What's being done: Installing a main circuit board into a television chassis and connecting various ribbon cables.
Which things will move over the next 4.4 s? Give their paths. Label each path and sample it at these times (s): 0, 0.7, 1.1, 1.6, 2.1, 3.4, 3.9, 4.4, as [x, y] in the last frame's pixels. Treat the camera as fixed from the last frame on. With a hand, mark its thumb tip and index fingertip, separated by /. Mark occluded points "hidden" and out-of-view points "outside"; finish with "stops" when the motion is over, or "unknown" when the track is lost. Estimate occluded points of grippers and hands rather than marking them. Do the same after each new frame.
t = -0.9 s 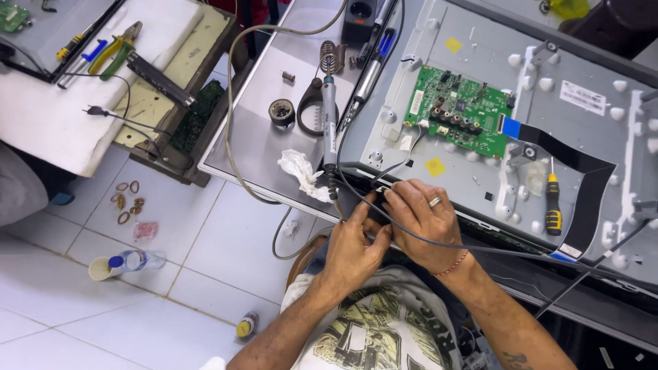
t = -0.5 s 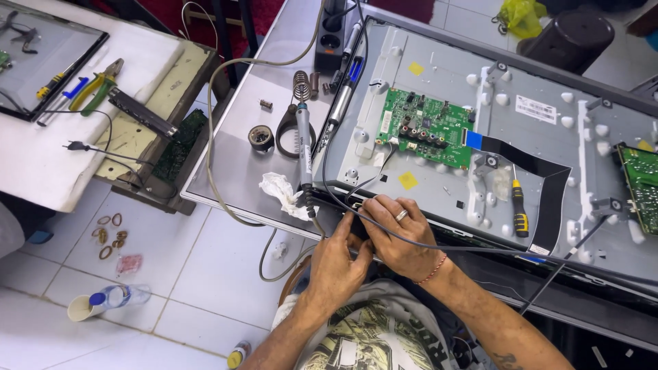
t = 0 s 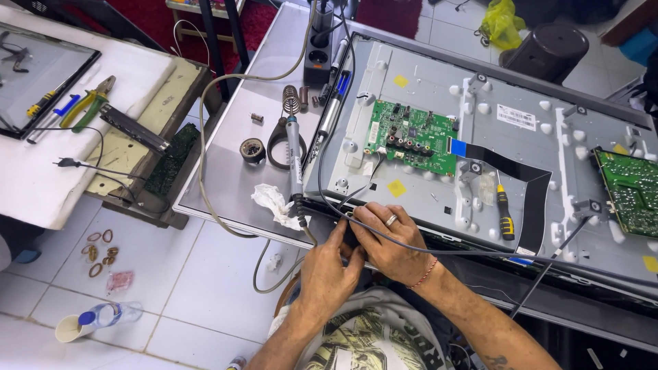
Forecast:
right hand: [356, 224]/[354, 219] [362, 219]/[359, 217] [359, 221]/[360, 221] [354, 222]/[358, 219] [359, 227]/[371, 207] [361, 225]/[360, 221] [352, 221]/[357, 220] [348, 221]/[351, 216]

